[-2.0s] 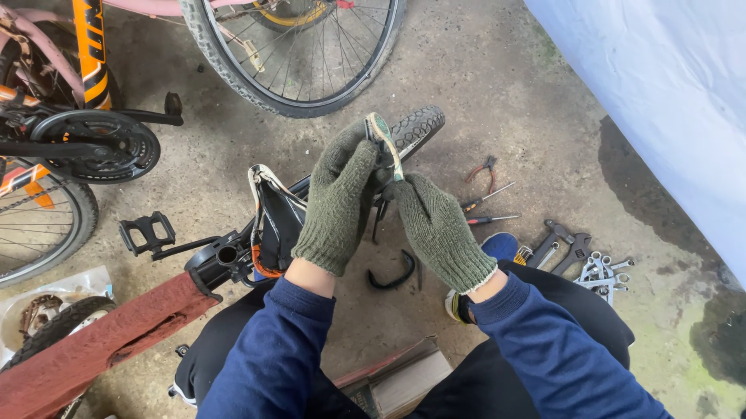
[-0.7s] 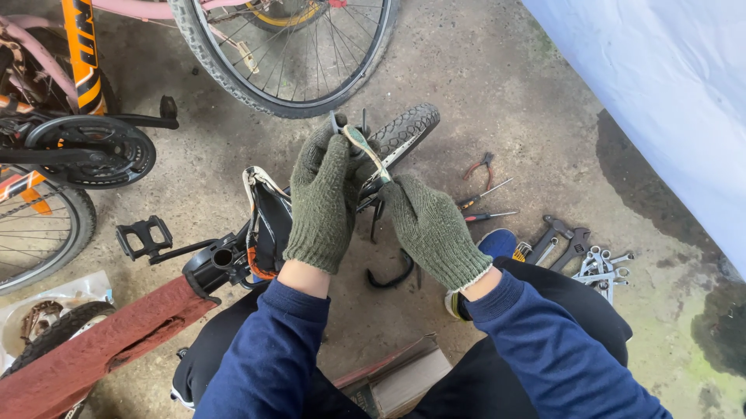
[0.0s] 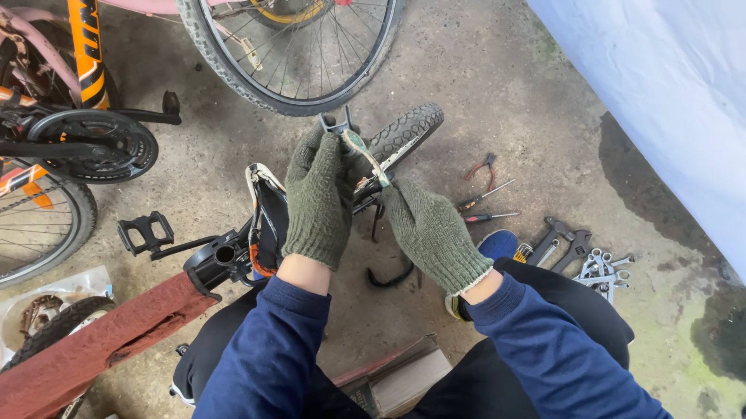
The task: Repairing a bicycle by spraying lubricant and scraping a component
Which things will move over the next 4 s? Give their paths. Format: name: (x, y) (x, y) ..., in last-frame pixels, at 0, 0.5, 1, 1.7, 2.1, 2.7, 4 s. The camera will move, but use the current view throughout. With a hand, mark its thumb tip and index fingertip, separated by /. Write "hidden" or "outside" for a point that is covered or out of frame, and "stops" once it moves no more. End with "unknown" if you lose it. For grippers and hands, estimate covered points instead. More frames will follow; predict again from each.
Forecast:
green and white toothbrush: (372, 159) (383, 149) (383, 152) (382, 150) (368, 158) (379, 151) (385, 147)
small dark metal bicycle part: (337, 127) (354, 139) (352, 139) (357, 145) (328, 130) (347, 138) (357, 141)
left hand: (326, 142)/(330, 129) (357, 143)/(351, 133) (363, 146)/(356, 139) (366, 149)/(355, 141) (332, 138)/(325, 133) (359, 143)/(348, 136) (368, 144)/(358, 140)

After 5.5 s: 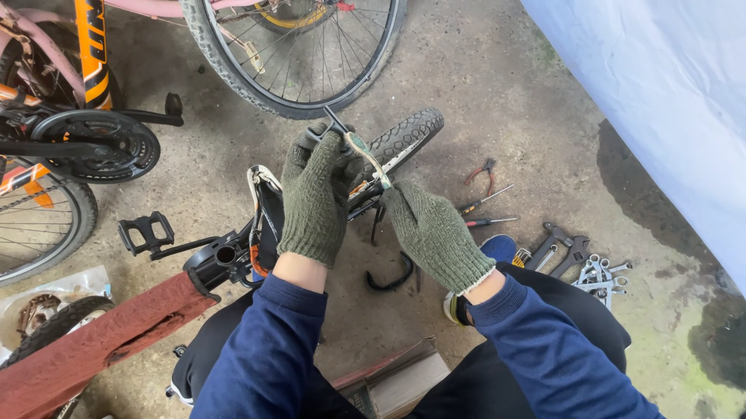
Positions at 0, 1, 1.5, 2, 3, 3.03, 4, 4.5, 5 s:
green and white toothbrush: (372, 161) (387, 149) (381, 154) (377, 157) (372, 160) (372, 160) (381, 153) (379, 158) (368, 164)
small dark metal bicycle part: (330, 128) (363, 147) (349, 137) (343, 134) (344, 132) (344, 132) (372, 153) (366, 151) (335, 139)
left hand: (334, 131)/(327, 130) (375, 152)/(364, 144) (364, 140)/(351, 136) (341, 143)/(331, 111) (339, 145)/(335, 117) (344, 146)/(337, 117) (363, 144)/(369, 136) (358, 142)/(362, 128) (320, 133)/(327, 120)
right hand: (391, 206)/(391, 191) (394, 194)/(395, 183) (390, 199)/(391, 185) (392, 211)/(388, 189) (404, 220)/(383, 196) (404, 220)/(383, 196) (387, 205)/(392, 187) (386, 209)/(386, 192) (391, 215)/(379, 194)

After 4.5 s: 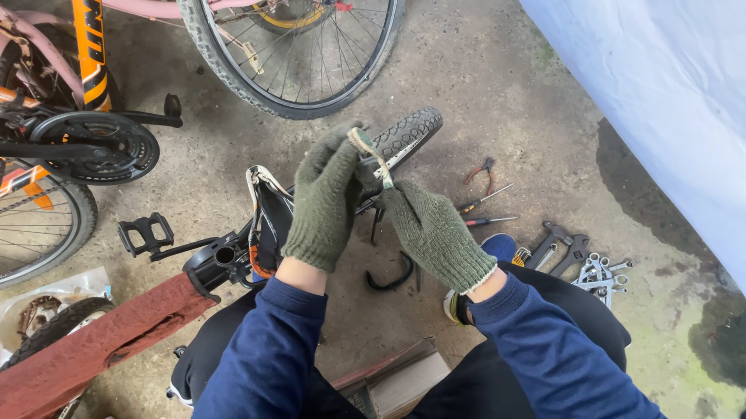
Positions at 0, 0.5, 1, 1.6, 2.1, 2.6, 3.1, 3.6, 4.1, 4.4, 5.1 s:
small dark metal bicycle part: (364, 151) (333, 139) (352, 145) (373, 160) (357, 154) (342, 143) (369, 158) (366, 156) (345, 144) (380, 165) (368, 158)
left hand: (356, 143)/(360, 128) (317, 134)/(325, 121) (341, 145)/(346, 129) (366, 153)/(370, 152) (345, 145)/(351, 132) (332, 148)/(342, 125) (361, 147)/(364, 146) (354, 146)/(358, 140) (330, 139)/(339, 127) (375, 158)/(377, 150) (359, 150)/(362, 140)

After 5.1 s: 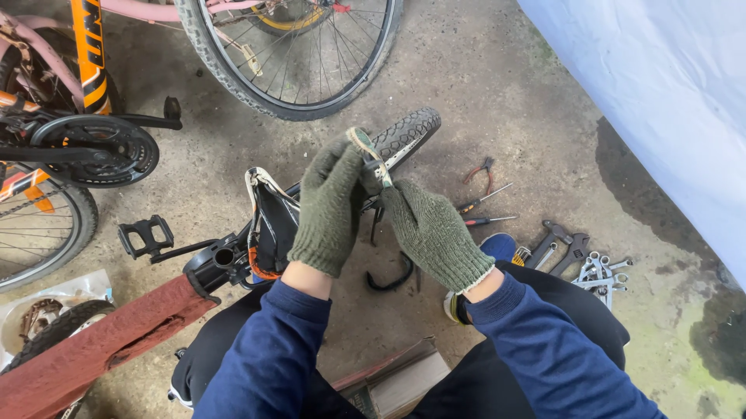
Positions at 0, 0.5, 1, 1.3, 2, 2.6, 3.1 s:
small dark metal bicycle part: (367, 158) (345, 145) (364, 154) (342, 143) (336, 142) (354, 149) (366, 158)
left hand: (359, 150)/(361, 141) (333, 143)/(337, 127) (354, 147)/(357, 138) (331, 143)/(334, 133) (321, 143)/(326, 131) (341, 149)/(342, 131) (356, 152)/(360, 143)

